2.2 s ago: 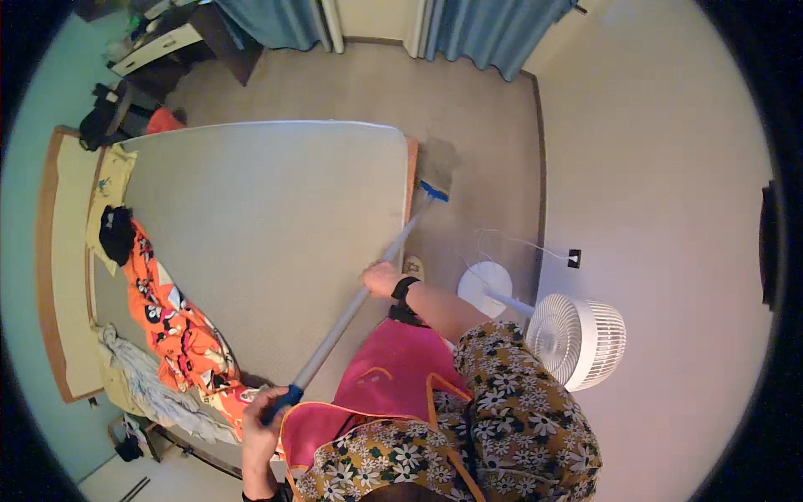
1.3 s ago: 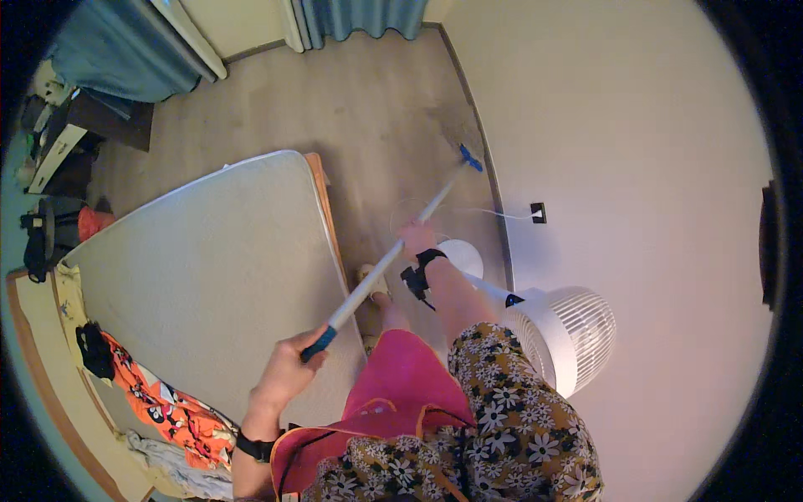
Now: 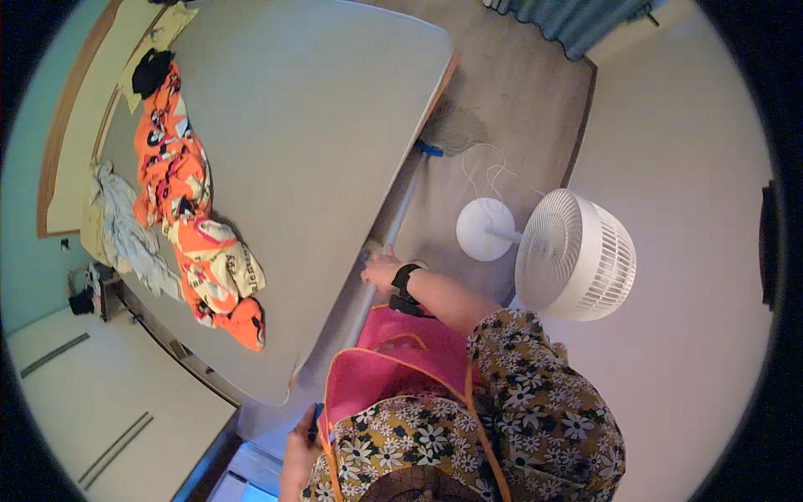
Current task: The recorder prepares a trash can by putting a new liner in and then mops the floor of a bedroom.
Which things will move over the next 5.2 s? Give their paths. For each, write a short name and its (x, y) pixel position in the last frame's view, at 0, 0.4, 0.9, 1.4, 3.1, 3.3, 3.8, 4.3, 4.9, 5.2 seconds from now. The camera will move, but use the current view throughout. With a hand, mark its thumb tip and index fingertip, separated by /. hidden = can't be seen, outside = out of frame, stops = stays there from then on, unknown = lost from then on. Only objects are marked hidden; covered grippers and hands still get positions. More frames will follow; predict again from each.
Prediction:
string mop with silver handle and blue fittings: (380, 266) (366, 332) (321, 409) (342, 371) (327, 326) (336, 312) (333, 301) (315, 295) (306, 313) (298, 320)
white pedestal fan: (533, 243) (533, 243) (533, 243) (533, 243) (533, 243) (542, 250) (525, 271) (556, 261) (545, 224) (558, 185)
left hand: (327, 435)/(312, 407) (313, 469)/(311, 459) outside (261, 482)/(260, 477) (208, 446)/(203, 439) (191, 437)/(189, 434) (157, 443)/(157, 442) (130, 379)/(129, 378) (145, 394)/(141, 392) (142, 391)/(138, 387)
right hand: (385, 287)/(368, 282) (371, 347)/(365, 343) (318, 439)/(319, 436) (332, 393)/(326, 390) (492, 315)/(502, 305) (531, 281)/(538, 278) (530, 287)/(531, 284) (611, 317)/(638, 286) (614, 278)/(635, 240) (648, 197)/(658, 179)

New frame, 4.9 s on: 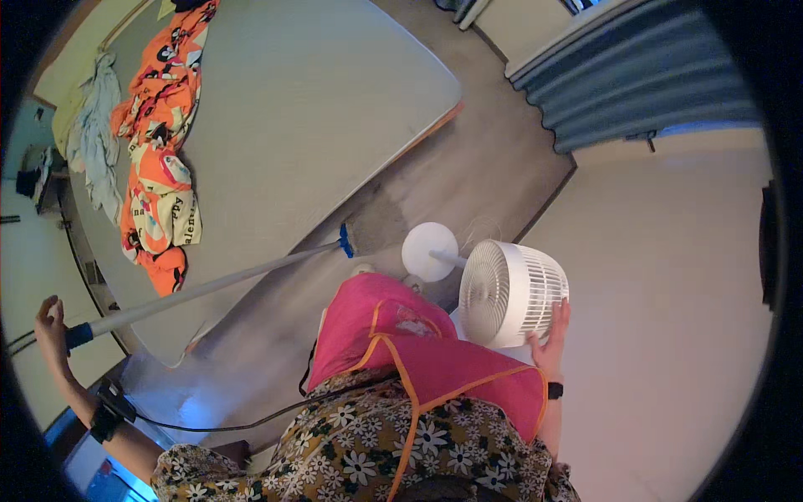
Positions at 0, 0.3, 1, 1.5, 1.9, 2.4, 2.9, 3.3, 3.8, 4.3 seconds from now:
string mop with silver handle and blue fittings: (232, 279) (226, 280) (225, 309) (274, 329) (272, 343) (265, 310) (346, 331) (353, 355) (347, 344) (451, 314)
white pedestal fan: (477, 271) (498, 244) (512, 229) stops
left hand: (55, 299)/(52, 295) (56, 292)/(52, 287) (75, 341)/(68, 332) (126, 390)/(109, 374) (165, 431)/(149, 410) (120, 377)/(114, 363) (230, 380)/(224, 371) (257, 402)/(256, 386) (188, 390)/(183, 380) (390, 376)/(402, 367)
right hand: (529, 332)/(557, 303) (578, 273)/(592, 261) (596, 234)/(603, 234) (533, 263)/(552, 251) (343, 314)/(341, 293) (258, 316)/(254, 306) (344, 322)/(345, 314) (344, 339)/(348, 332) (348, 326)/(349, 318) (430, 290)/(435, 287)

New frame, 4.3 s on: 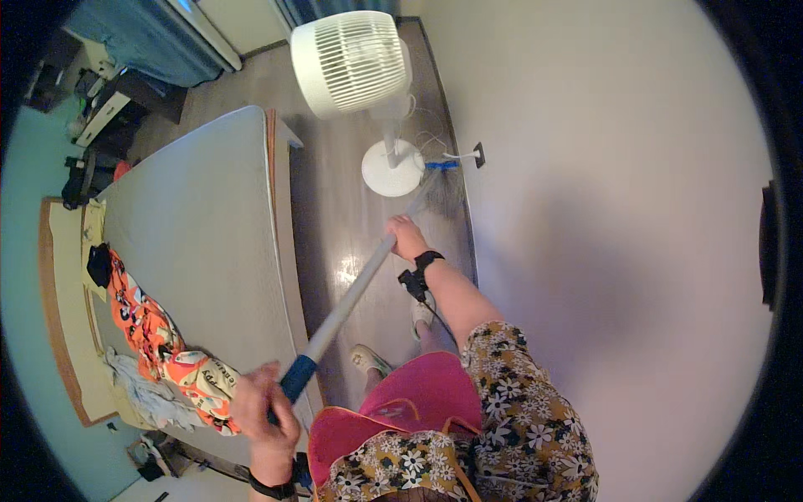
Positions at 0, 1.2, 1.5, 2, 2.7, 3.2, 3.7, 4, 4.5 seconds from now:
string mop with silver handle and blue fittings: (380, 254) (376, 442) (403, 490) outside outside outside outside outside (379, 470)
left hand: (273, 385)/(272, 371) outside outside outside outside outside outside outside outside
right hand: (389, 243)/(388, 236) (377, 391)/(381, 391) (397, 437)/(404, 437) (412, 472)/(418, 471) (433, 499)/outside (429, 474)/(435, 468) (410, 456)/(408, 453) (402, 427)/(398, 425) (396, 412)/(377, 405)

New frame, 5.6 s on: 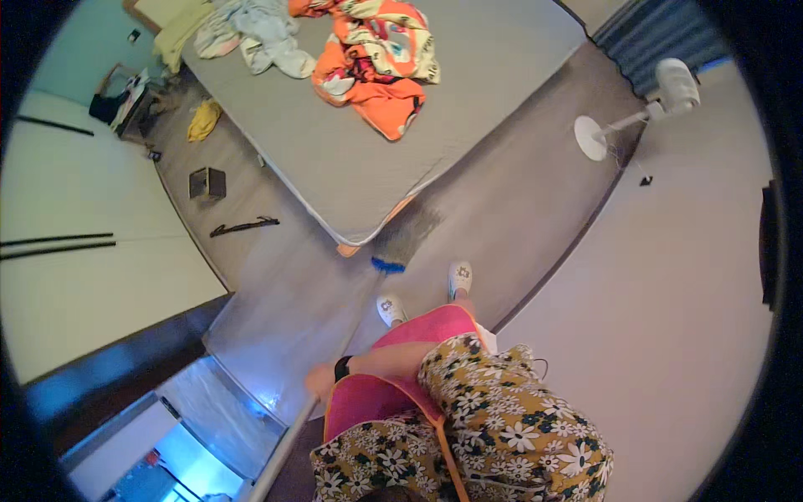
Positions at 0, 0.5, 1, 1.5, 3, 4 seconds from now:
string mop with silver handle and blue fittings: (329, 361) (414, 281) (514, 206) (453, 273) (316, 343) (377, 290)
left hand: outside (297, 430)/(306, 423) (466, 262)/(466, 250) (339, 361)/(350, 342) (215, 465)/(214, 462) (243, 397)/(244, 391)
right hand: (322, 396)/(315, 391) (406, 303)/(400, 300) (512, 214)/(502, 207) (451, 277)/(440, 268) (330, 332)/(332, 329) (375, 295)/(370, 289)

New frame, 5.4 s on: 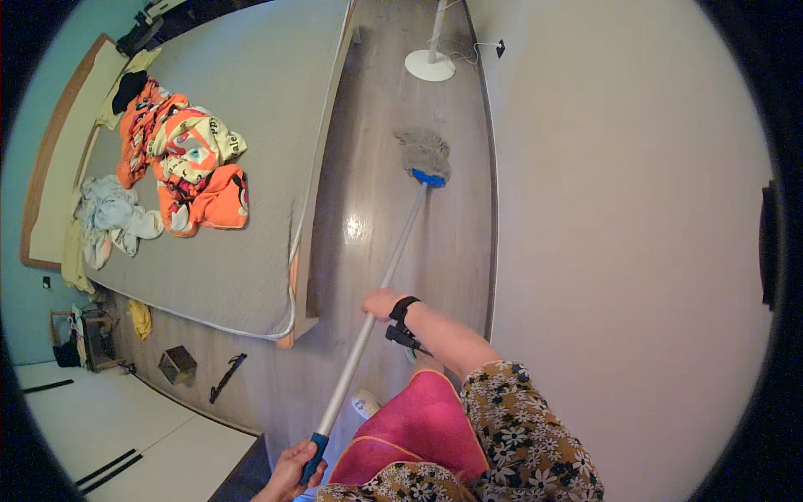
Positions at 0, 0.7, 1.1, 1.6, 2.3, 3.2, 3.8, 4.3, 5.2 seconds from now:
string mop with silver handle and blue fittings: (378, 301) (423, 178) (427, 255) (359, 428) (359, 444) (350, 500) outside outside outside
left hand: (310, 447)/(315, 446) (404, 272)/(406, 282) (380, 387)/(387, 383) outside outside outside outside outside outside
right hand: (378, 313)/(371, 312) (421, 188)/(419, 192) (428, 264)/(423, 266) (357, 439)/(352, 437) (378, 417)/(373, 412) (357, 456)/(363, 456) (365, 499)/(369, 501) outside (344, 451)/(350, 456)

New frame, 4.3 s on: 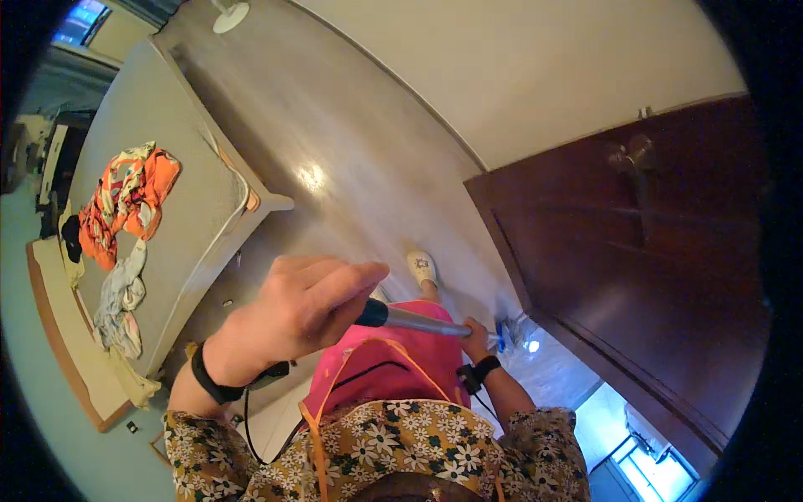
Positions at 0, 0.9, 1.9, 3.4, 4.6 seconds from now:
string mop with silver handle and blue fittings: (433, 325) (299, 278) (327, 267) outside (378, 456)
left hand: (361, 293)/(379, 273) (157, 400)/(138, 391) (291, 415)/(285, 408) unknown
right hand: (458, 328)/(464, 330) (353, 229)/(361, 229) (358, 196)/(345, 199) (488, 443)/(485, 451) (391, 458)/(392, 453)

